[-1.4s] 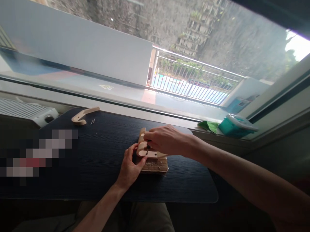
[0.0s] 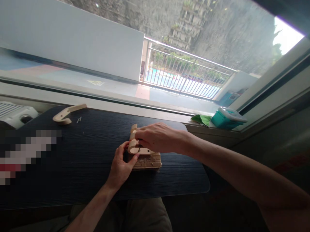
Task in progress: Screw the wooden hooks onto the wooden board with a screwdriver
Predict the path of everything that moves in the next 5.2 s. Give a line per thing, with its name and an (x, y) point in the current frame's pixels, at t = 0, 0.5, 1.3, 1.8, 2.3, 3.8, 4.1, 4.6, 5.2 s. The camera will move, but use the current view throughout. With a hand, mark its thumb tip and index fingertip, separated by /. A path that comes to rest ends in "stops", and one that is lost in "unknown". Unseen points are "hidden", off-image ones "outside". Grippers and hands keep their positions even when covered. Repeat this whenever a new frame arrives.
right hand: (140, 141)/(143, 143) (135, 135)/(141, 138) (139, 138)/(141, 141) (136, 133)/(143, 137) (137, 136)/(143, 137) (133, 133)/(139, 135) (137, 135)/(140, 138) (133, 137)/(138, 139) (138, 134)/(141, 136)

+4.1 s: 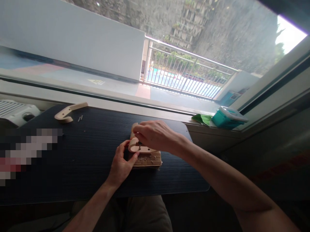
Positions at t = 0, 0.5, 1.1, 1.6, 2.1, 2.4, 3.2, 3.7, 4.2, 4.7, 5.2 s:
right hand: (137, 133)/(140, 136) (133, 135)/(138, 137) (138, 132)/(141, 135) (141, 131)/(140, 132) (140, 138)/(142, 140) (137, 131)/(141, 135) (138, 134)/(143, 134) (137, 140)/(140, 141) (138, 139)/(139, 137) (137, 134)/(141, 134) (139, 140)/(140, 143)

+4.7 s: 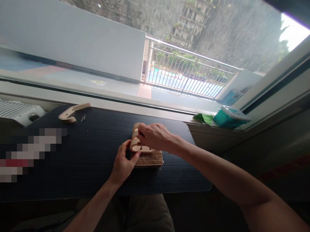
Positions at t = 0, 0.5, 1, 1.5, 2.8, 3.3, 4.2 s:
right hand: (139, 133)/(142, 133) (141, 139)/(142, 142) (143, 139)/(144, 142) (142, 140)/(144, 141) (147, 138)/(145, 141) (143, 143)/(143, 141) (143, 140)/(141, 142)

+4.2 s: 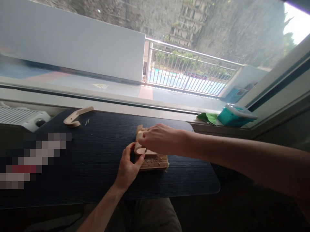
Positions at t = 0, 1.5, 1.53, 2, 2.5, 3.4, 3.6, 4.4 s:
right hand: (147, 143)/(145, 145) (150, 142)/(152, 150) (150, 142)/(152, 150) (148, 143)/(149, 149) (146, 141)/(149, 142) (147, 144)/(148, 143) stops

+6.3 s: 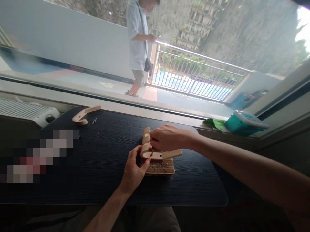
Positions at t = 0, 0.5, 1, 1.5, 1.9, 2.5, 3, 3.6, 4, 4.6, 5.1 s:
right hand: (151, 143)/(155, 145) (157, 144)/(159, 147) (155, 146)/(159, 149) (157, 148)/(160, 151) (155, 148)/(153, 147) (154, 144)/(158, 147) (156, 150)/(157, 152) (154, 147)/(157, 148) (155, 146)/(158, 151) (154, 153)/(157, 151) (156, 150)/(156, 148)

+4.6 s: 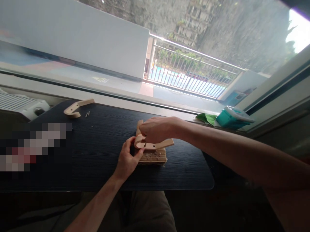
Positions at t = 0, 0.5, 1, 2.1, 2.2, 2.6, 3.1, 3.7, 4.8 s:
right hand: (145, 142)/(149, 140) (147, 140)/(148, 139) (147, 139)/(147, 140) (143, 135)/(146, 136) (144, 133)/(146, 135) (144, 133)/(148, 136) (140, 128)/(146, 129) (144, 137)/(148, 138) (149, 136)/(148, 138)

